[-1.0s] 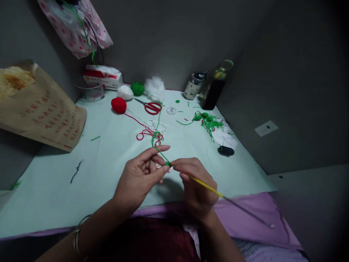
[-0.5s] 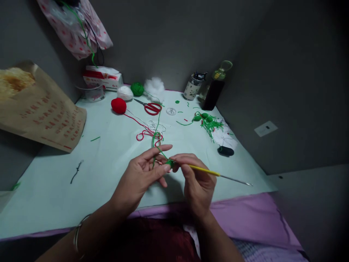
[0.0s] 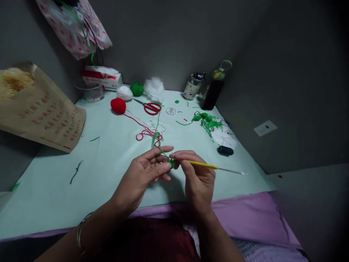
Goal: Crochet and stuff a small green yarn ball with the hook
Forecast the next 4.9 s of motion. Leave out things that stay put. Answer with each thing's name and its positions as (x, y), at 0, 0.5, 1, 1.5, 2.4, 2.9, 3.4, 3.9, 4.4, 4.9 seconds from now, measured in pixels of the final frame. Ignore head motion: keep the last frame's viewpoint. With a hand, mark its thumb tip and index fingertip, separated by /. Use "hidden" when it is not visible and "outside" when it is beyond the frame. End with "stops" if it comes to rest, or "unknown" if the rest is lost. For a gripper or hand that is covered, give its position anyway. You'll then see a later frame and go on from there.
yellow-handled crochet hook: (206, 166) (214, 167) (200, 191) (186, 193) (200, 155) (198, 166) (202, 164) (208, 157) (188, 206) (204, 172)
right hand: (185, 159)/(179, 158) (189, 164)/(181, 162) (180, 170)/(173, 165) (176, 168)/(169, 162) (191, 155)/(185, 156) (176, 167)/(173, 164) (181, 162)/(175, 160) (193, 158)/(184, 160) (172, 176)/(164, 169) (176, 166)/(169, 161)

